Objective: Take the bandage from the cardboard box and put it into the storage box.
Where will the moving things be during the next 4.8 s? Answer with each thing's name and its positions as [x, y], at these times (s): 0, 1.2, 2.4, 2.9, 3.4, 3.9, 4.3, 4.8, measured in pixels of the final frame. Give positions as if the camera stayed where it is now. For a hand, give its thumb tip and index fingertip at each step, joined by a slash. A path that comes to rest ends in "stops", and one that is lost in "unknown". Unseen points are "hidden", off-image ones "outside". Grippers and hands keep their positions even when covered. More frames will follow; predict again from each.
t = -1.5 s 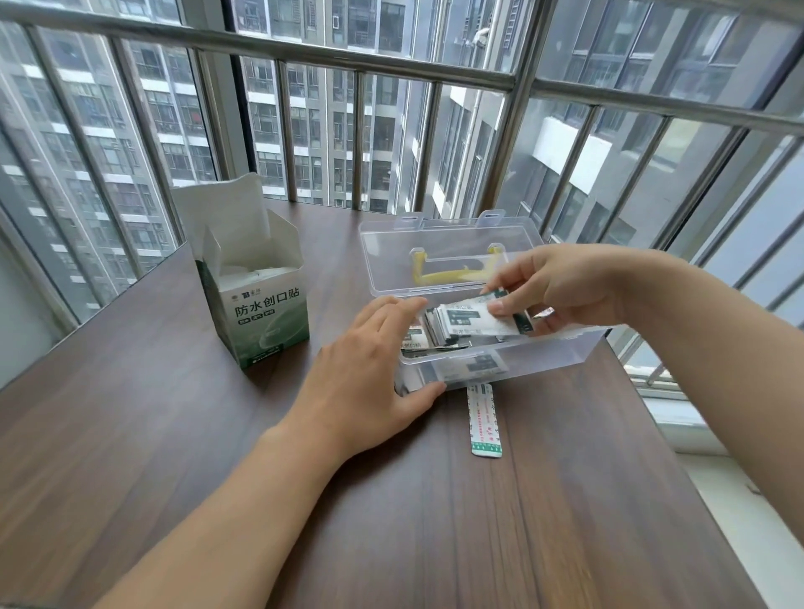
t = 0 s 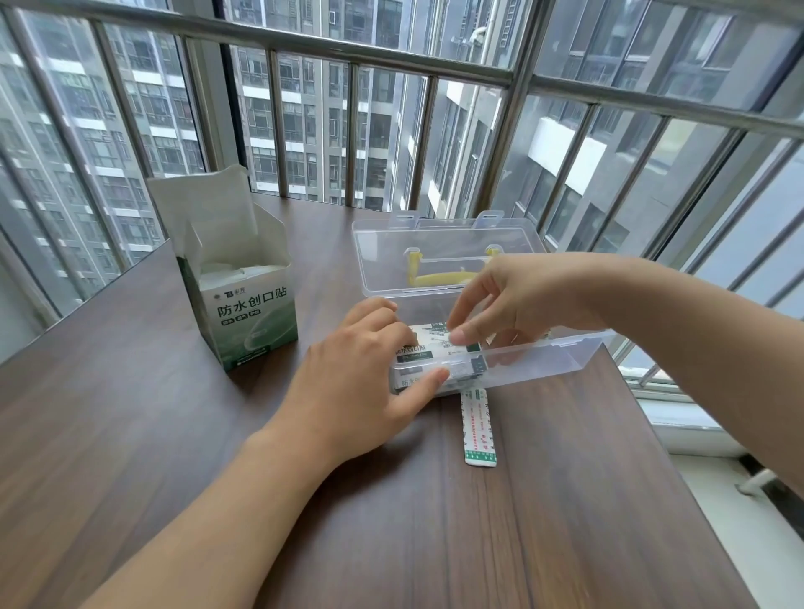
stack of white and dark green bandages: [437, 344] [434, 321] [435, 364] [436, 366] [441, 368] [445, 355] [445, 346] [437, 374]
left hand: [446, 364]/[414, 349] [439, 381]/[425, 335] [441, 377]/[423, 361] [444, 372]/[416, 365] [444, 374]/[421, 363] [442, 376]/[427, 347] [440, 375]/[425, 358] [439, 383]/[423, 361]
right hand: [446, 340]/[451, 339] [451, 317]/[452, 314] [479, 351]/[474, 347] [482, 357]/[490, 358] [496, 367]/[492, 348] [497, 353]/[477, 323] [458, 336]/[467, 324] [486, 399]/[480, 400]

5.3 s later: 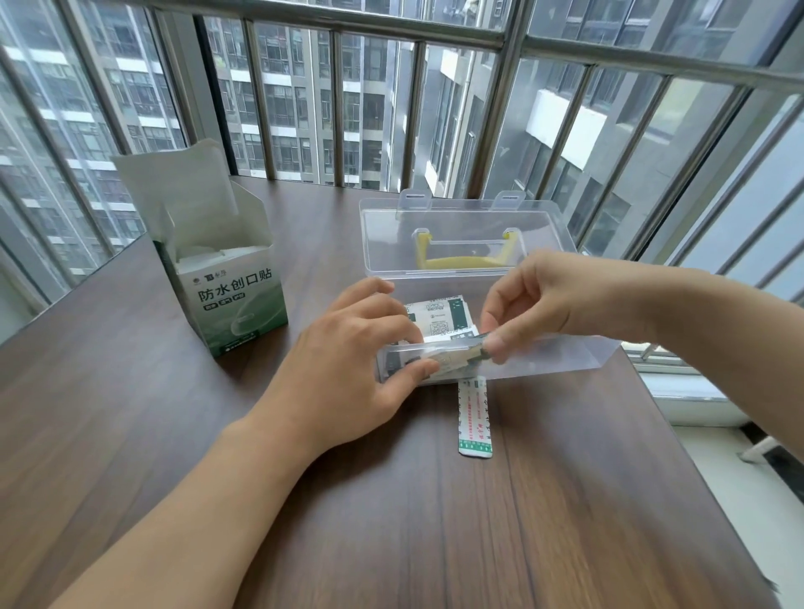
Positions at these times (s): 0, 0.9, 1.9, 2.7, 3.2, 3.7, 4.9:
white bandage strip with green ends and red print: [474, 417] [474, 417] [474, 417] [477, 421] [551, 466] [574, 485] [580, 484]
left hand: [434, 362]/[418, 345] [434, 366]/[414, 347] [434, 363]/[416, 346] [434, 366]/[424, 323] [432, 359]/[425, 325] [495, 335]/[475, 301] [575, 315]/[572, 301]
right hand: [490, 358]/[490, 348] [445, 338]/[465, 322] [446, 314]/[464, 326] [474, 439]/[443, 417] [536, 482]/[533, 454] [556, 471]/[562, 463] [555, 467]/[551, 451]

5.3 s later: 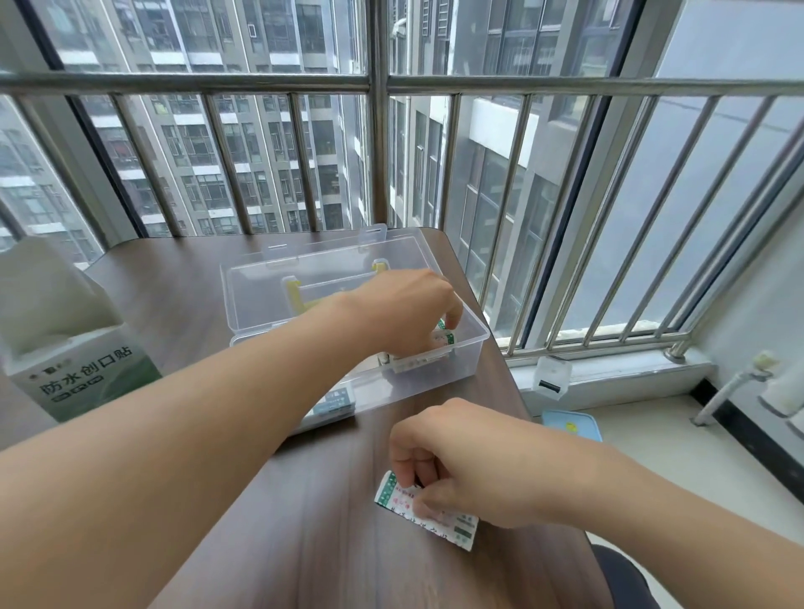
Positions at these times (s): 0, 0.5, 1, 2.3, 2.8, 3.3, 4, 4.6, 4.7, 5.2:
white bandage strip with green ends and red print: [426, 511] [420, 531] [420, 532] [413, 335] [397, 342] [398, 343] [400, 345] [408, 347] [409, 347] [411, 338]
stack of white bandages with green ends: [418, 348] [415, 352] [421, 341] [398, 351] stops
left hand: [438, 330]/[453, 326] [419, 316]/[445, 333] [443, 332]/[451, 316] [386, 291]/[383, 303] [398, 400]/[375, 368] [388, 391]/[369, 372] [384, 391]/[367, 369] [392, 394]/[367, 365] stops
right hand: [413, 498]/[406, 484] [412, 556]/[414, 500] [416, 533]/[422, 526] [413, 327]/[415, 325] [407, 343]/[424, 358] [391, 353]/[387, 370] [406, 352]/[398, 374] [391, 360]/[385, 344] [393, 353]/[386, 346] [396, 343]/[396, 326]

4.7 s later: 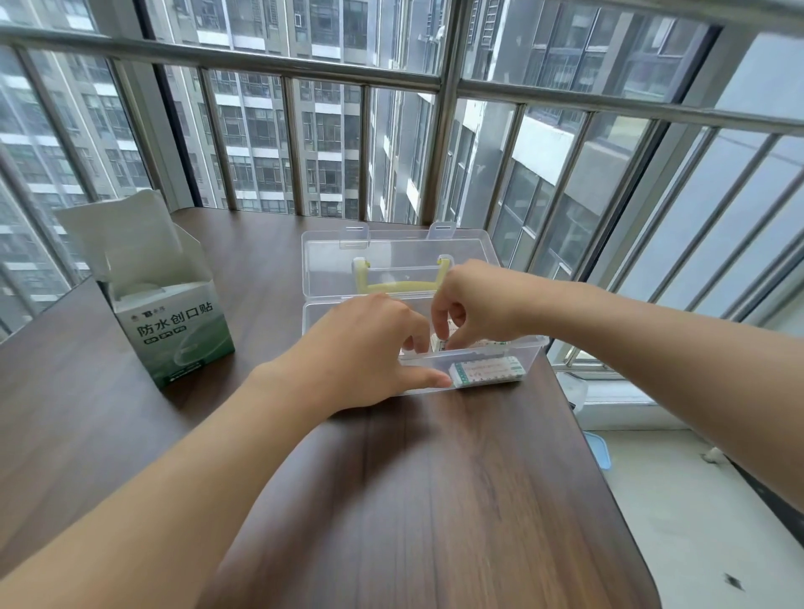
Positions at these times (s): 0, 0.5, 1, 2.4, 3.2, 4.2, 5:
white bandage strip with green ends and red print: [469, 338] [478, 328] [484, 366] stops
left hand: [456, 379]/[428, 350] [452, 383]/[425, 353] [452, 382]/[424, 353] [437, 373]/[415, 339] [185, 373]/[147, 295] [199, 375]/[156, 301] [168, 353]/[100, 275]
right hand: [447, 343]/[441, 335] [456, 333]/[456, 317] [468, 341]/[459, 340] [436, 287]/[413, 317] [199, 308]/[177, 297] [151, 324]/[169, 314] [290, 265]/[274, 279]

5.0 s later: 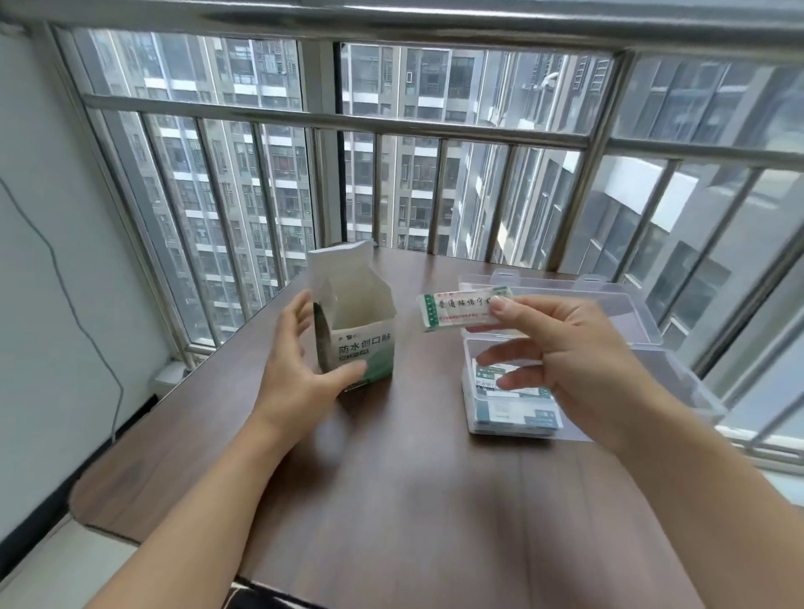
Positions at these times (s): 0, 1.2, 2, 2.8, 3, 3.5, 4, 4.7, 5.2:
small bunch of green-ended bandages with dark lettering: [466, 308] [669, 354] [661, 420] [672, 424] [665, 429] stops
left hand: [367, 366]/[319, 297] [628, 327]/[634, 335] [586, 387]/[600, 404] [593, 384]/[605, 408] [591, 365]/[604, 383] [502, 362]/[509, 366] [494, 367]/[508, 379] [491, 369]/[511, 369] [492, 370]/[514, 370]
right hand: [491, 306]/[473, 316] [642, 377]/[665, 365] [650, 420]/[643, 407] [647, 378]/[633, 407] [643, 383]/[632, 408] [560, 384]/[532, 396] [533, 385]/[510, 395] [532, 384]/[506, 397] [533, 386]/[498, 396]

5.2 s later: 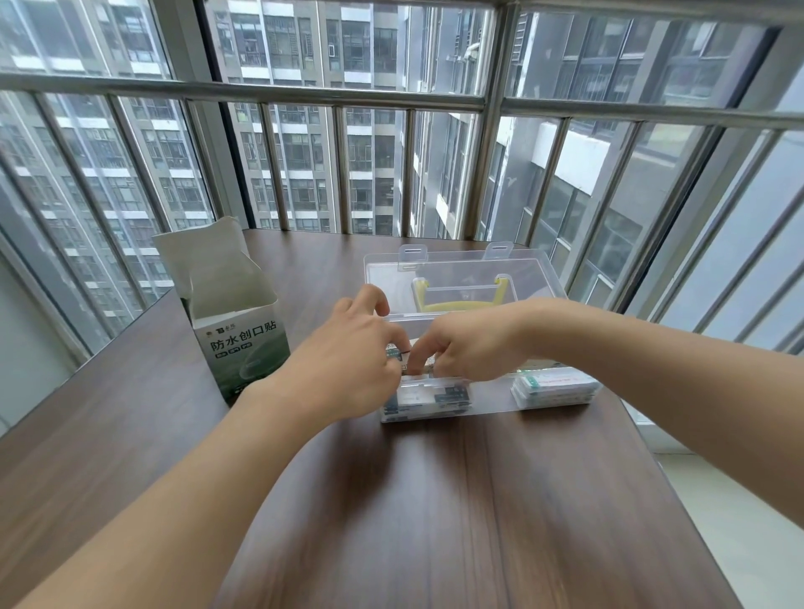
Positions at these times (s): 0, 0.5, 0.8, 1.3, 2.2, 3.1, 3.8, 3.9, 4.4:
left hand: [389, 350]/[416, 346] [388, 352]/[415, 349] [388, 361]/[415, 351] [396, 375]/[412, 349] [404, 351]/[405, 323] [401, 344]/[397, 344] [428, 349]/[415, 335] [426, 350]/[410, 337] [421, 353]/[411, 338]
right hand: [434, 360]/[403, 376] [442, 366]/[428, 382] [438, 366]/[391, 387] [413, 403]/[429, 388] [451, 342]/[476, 360] [448, 345]/[467, 348] [459, 363]/[446, 370] [462, 358]/[439, 374] [462, 362]/[460, 378]

